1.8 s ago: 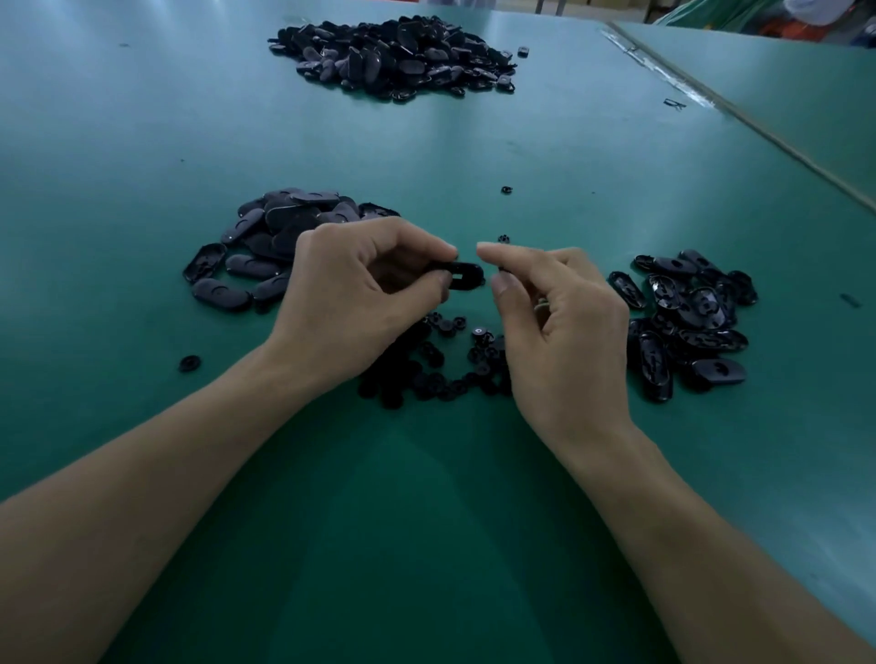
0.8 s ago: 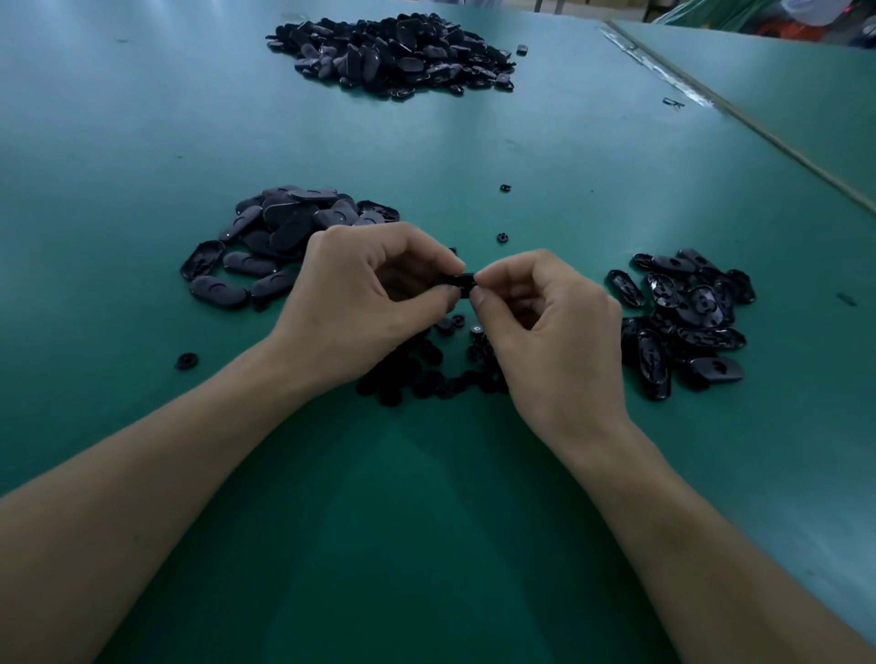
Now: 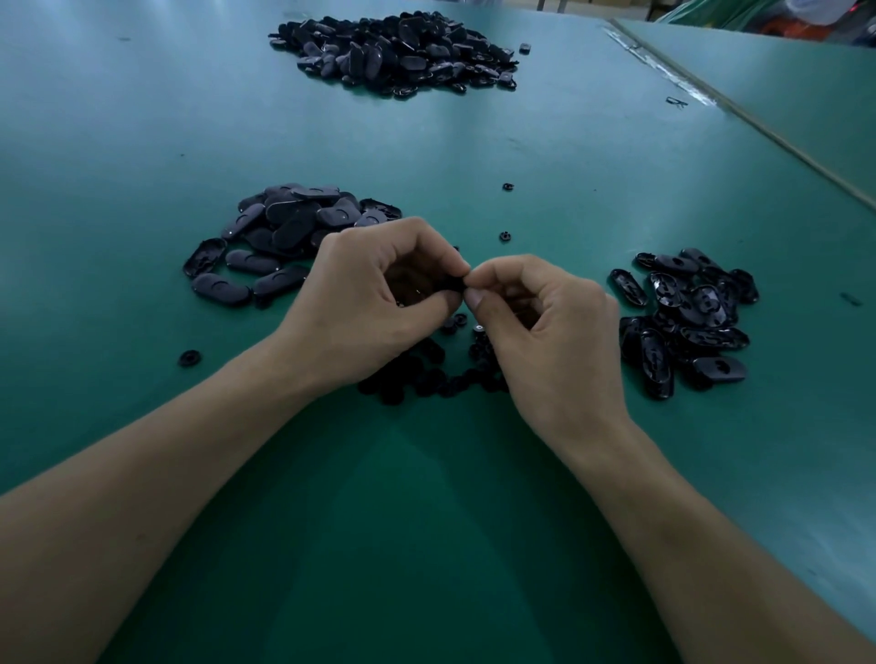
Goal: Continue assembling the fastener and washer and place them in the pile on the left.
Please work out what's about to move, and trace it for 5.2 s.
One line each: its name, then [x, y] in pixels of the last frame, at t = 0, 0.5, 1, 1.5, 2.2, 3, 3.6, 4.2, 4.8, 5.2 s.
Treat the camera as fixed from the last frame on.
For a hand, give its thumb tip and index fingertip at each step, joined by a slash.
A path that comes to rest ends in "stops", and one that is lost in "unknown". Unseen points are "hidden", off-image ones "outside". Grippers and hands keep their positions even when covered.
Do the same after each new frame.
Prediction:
black oval plastic fastener: [456, 285] [449, 282] [458, 281] [463, 276] [460, 282] [361, 221] hidden hidden hidden hidden
black oval plastic fastener: hidden hidden hidden hidden hidden hidden hidden hidden [581, 294] [493, 283]
left hand: [456, 296]/[464, 275] [464, 288]/[458, 272] [458, 284]/[450, 271] [458, 290]/[459, 258] [454, 294]/[453, 265] [380, 213]/[392, 191] [334, 226]/[345, 183] [356, 222]/[369, 199] [385, 220]/[396, 218] [493, 313]/[487, 261]
right hand: [473, 290]/[462, 282] [471, 289]/[458, 274] [482, 274]/[477, 241] [471, 290]/[472, 272] [470, 290]/[468, 277] [558, 284]/[547, 258] [621, 350]/[568, 301] [624, 343]/[591, 293] [597, 295]/[549, 247] [502, 284]/[505, 233]

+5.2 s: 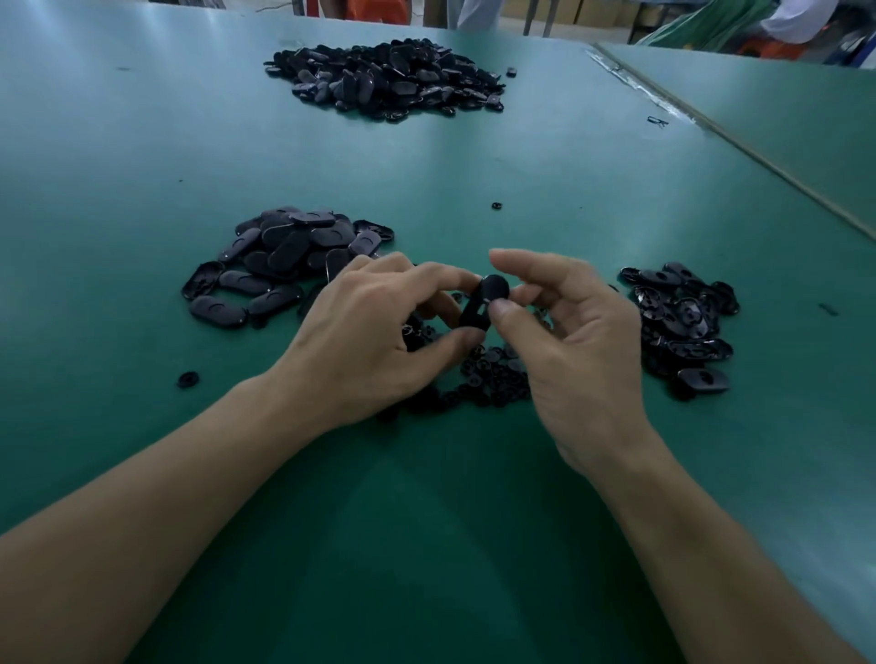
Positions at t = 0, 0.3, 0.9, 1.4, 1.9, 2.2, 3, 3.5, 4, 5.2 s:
black oval plastic fastener: [482, 301] [473, 296] [444, 283] [414, 253] [433, 273] [452, 294] [449, 289] [450, 292] [460, 289] [453, 287]
small black washer: hidden hidden hidden [466, 337] [466, 293] [469, 290] hidden hidden hidden hidden
left hand: [482, 330]/[476, 280] [459, 309]/[470, 276] [458, 286]/[463, 262] [429, 257]/[428, 238] [430, 262]/[426, 241] [447, 287]/[448, 270] [449, 291]/[450, 269] [450, 300]/[450, 281] [455, 303]/[454, 283] [456, 304]/[448, 264]
right hand: [491, 302]/[492, 254] [479, 301]/[484, 267] [494, 289]/[479, 253] [463, 326]/[468, 326] [477, 291]/[462, 282] [471, 294]/[468, 275] [459, 298]/[461, 293] [464, 301]/[465, 296] [468, 299]/[464, 299] [462, 299]/[463, 284]

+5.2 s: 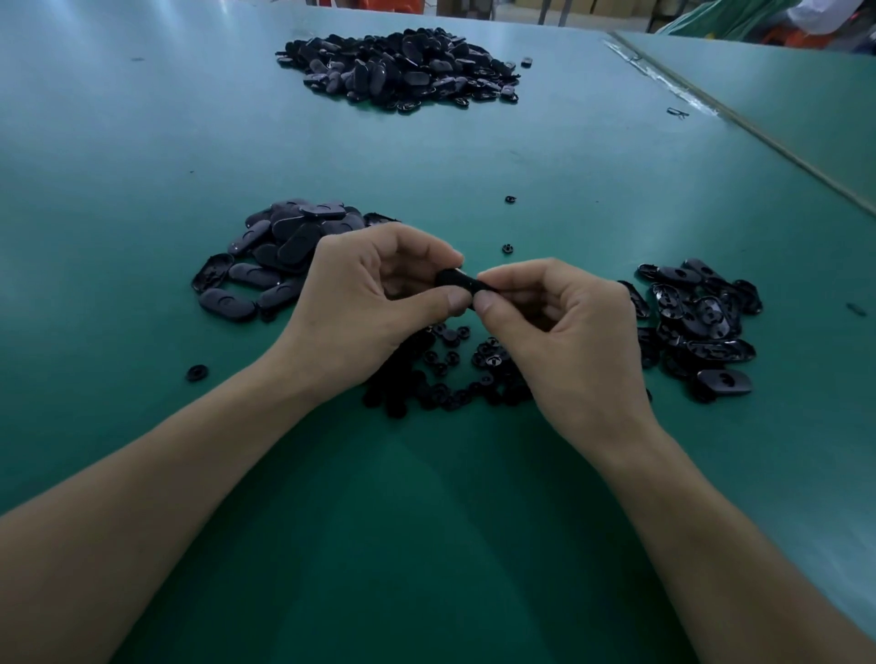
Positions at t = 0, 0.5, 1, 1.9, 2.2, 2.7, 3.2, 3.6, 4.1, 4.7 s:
black oval plastic fastener: [465, 282] [466, 291] [456, 280] [337, 241] hidden hidden hidden hidden hidden hidden
black oval plastic fastener: [649, 396] [649, 396] [649, 396] [615, 373] [605, 366] [544, 304] [469, 308] [475, 294] [473, 286] [449, 260]
left hand: [468, 300]/[461, 258] [463, 306]/[461, 275] [455, 282]/[452, 256] [348, 238]/[366, 218] [333, 241]/[359, 204] [420, 259]/[427, 248] [459, 261]/[474, 240] [471, 277]/[479, 270] [465, 274]/[457, 268] [440, 262]/[447, 245]
right hand: [475, 294]/[476, 279] [475, 299]/[478, 294] [481, 294]/[471, 263] [573, 370]/[579, 353] [587, 372]/[579, 365] [541, 291]/[546, 297] [476, 319]/[467, 302] [472, 311]/[487, 250] [485, 288]/[483, 288] [483, 321]/[485, 330]

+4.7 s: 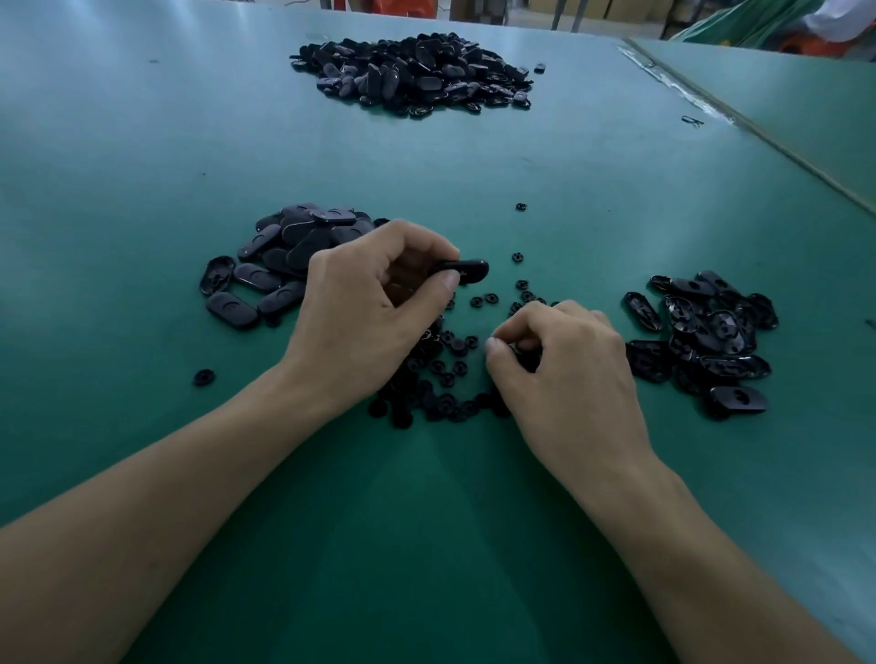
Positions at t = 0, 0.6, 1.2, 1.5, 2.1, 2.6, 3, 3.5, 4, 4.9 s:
black oval plastic fastener: [460, 271] [464, 284] [460, 281] [468, 289] [466, 287] [477, 300] [482, 299] [480, 305] [481, 301] [469, 308]
small black washer: hidden [500, 338] [503, 306] [514, 304] [487, 306] [493, 300] hidden hidden hidden hidden
left hand: [451, 271]/[458, 255] [458, 280]/[465, 266] [450, 283]/[457, 265] [456, 291]/[462, 272] [452, 291]/[459, 273] [471, 305]/[475, 288] [470, 306]/[475, 291] [470, 312]/[479, 296] [474, 313]/[481, 294] [475, 321]/[473, 302]
right hand: [492, 332]/[494, 341] [499, 334]/[503, 344] [510, 304]/[516, 326] [506, 308]/[504, 307] [498, 307]/[487, 296] [494, 308]/[486, 287] [489, 312]/[485, 307] [492, 311]/[485, 305] [488, 311]/[485, 303] [489, 310]/[479, 282]

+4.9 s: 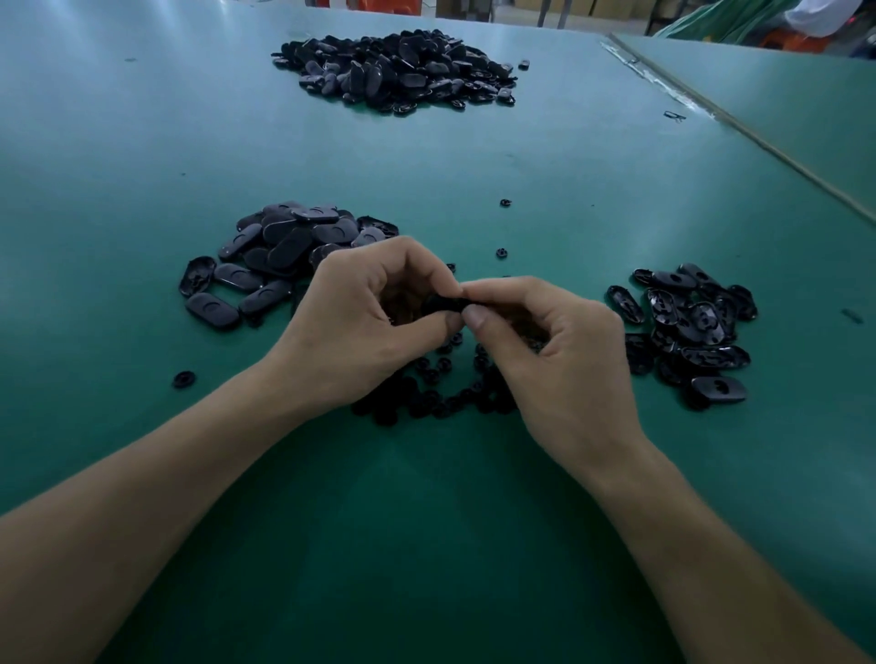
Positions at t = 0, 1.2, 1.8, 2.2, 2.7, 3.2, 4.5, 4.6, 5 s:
black oval plastic fastener: [449, 304] [452, 302] [450, 305] [447, 291] [328, 248] [327, 253] stops
left hand: [458, 317]/[455, 298] [458, 320]/[460, 289] [453, 319]/[458, 292] [443, 286]/[448, 266] [351, 226]/[357, 225] [361, 238]/[359, 224] [468, 314]/[473, 289] [466, 310]/[470, 282] [462, 301]/[454, 290]
right hand: [471, 305]/[460, 278] [466, 317]/[467, 297] [468, 313]/[461, 298] [473, 304]/[462, 272] [543, 313]/[546, 285] [587, 339]/[572, 308] [485, 316]/[461, 290] [484, 314]/[460, 293] [470, 310]/[463, 289]

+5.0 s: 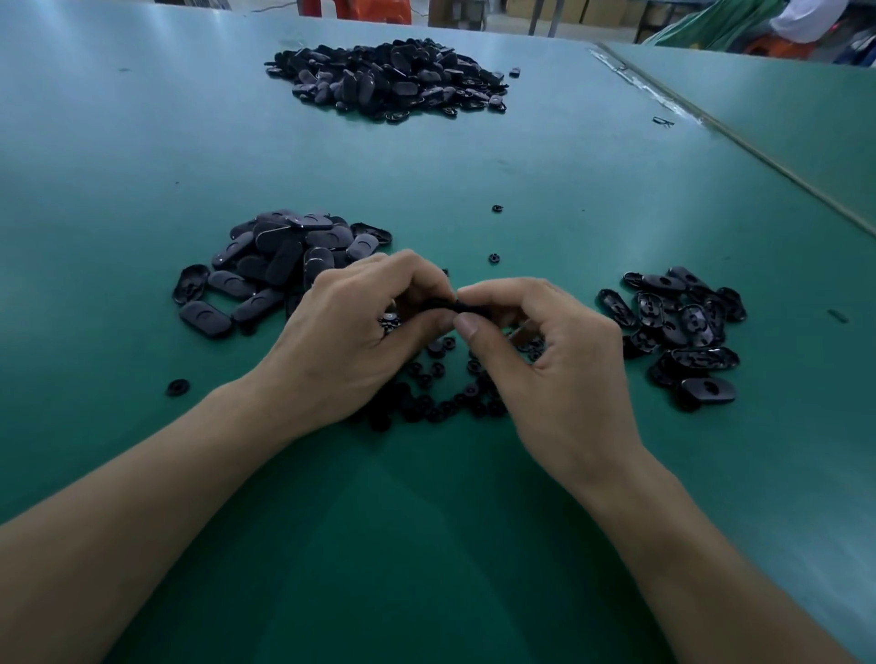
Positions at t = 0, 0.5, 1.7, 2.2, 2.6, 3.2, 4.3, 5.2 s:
black oval plastic fastener: [454, 307] [432, 265] [426, 263] [413, 274] [432, 290] [463, 306] [455, 309] [433, 297]
small black washer: hidden hidden [468, 303] [487, 315] [477, 306] [481, 301] hidden hidden
left hand: [454, 307]/[447, 296] [418, 260]/[427, 235] [428, 262]/[430, 251] [439, 278]/[428, 224] [435, 287]/[422, 269] [451, 300]/[461, 279] [456, 315]/[466, 291] [456, 306]/[448, 267]
right hand: [462, 315]/[455, 294] [461, 343]/[480, 316] [482, 308]/[467, 303] [480, 318]/[478, 298] [479, 310]/[465, 288] [479, 304]/[477, 294] [472, 315]/[462, 307] [459, 317]/[445, 289]

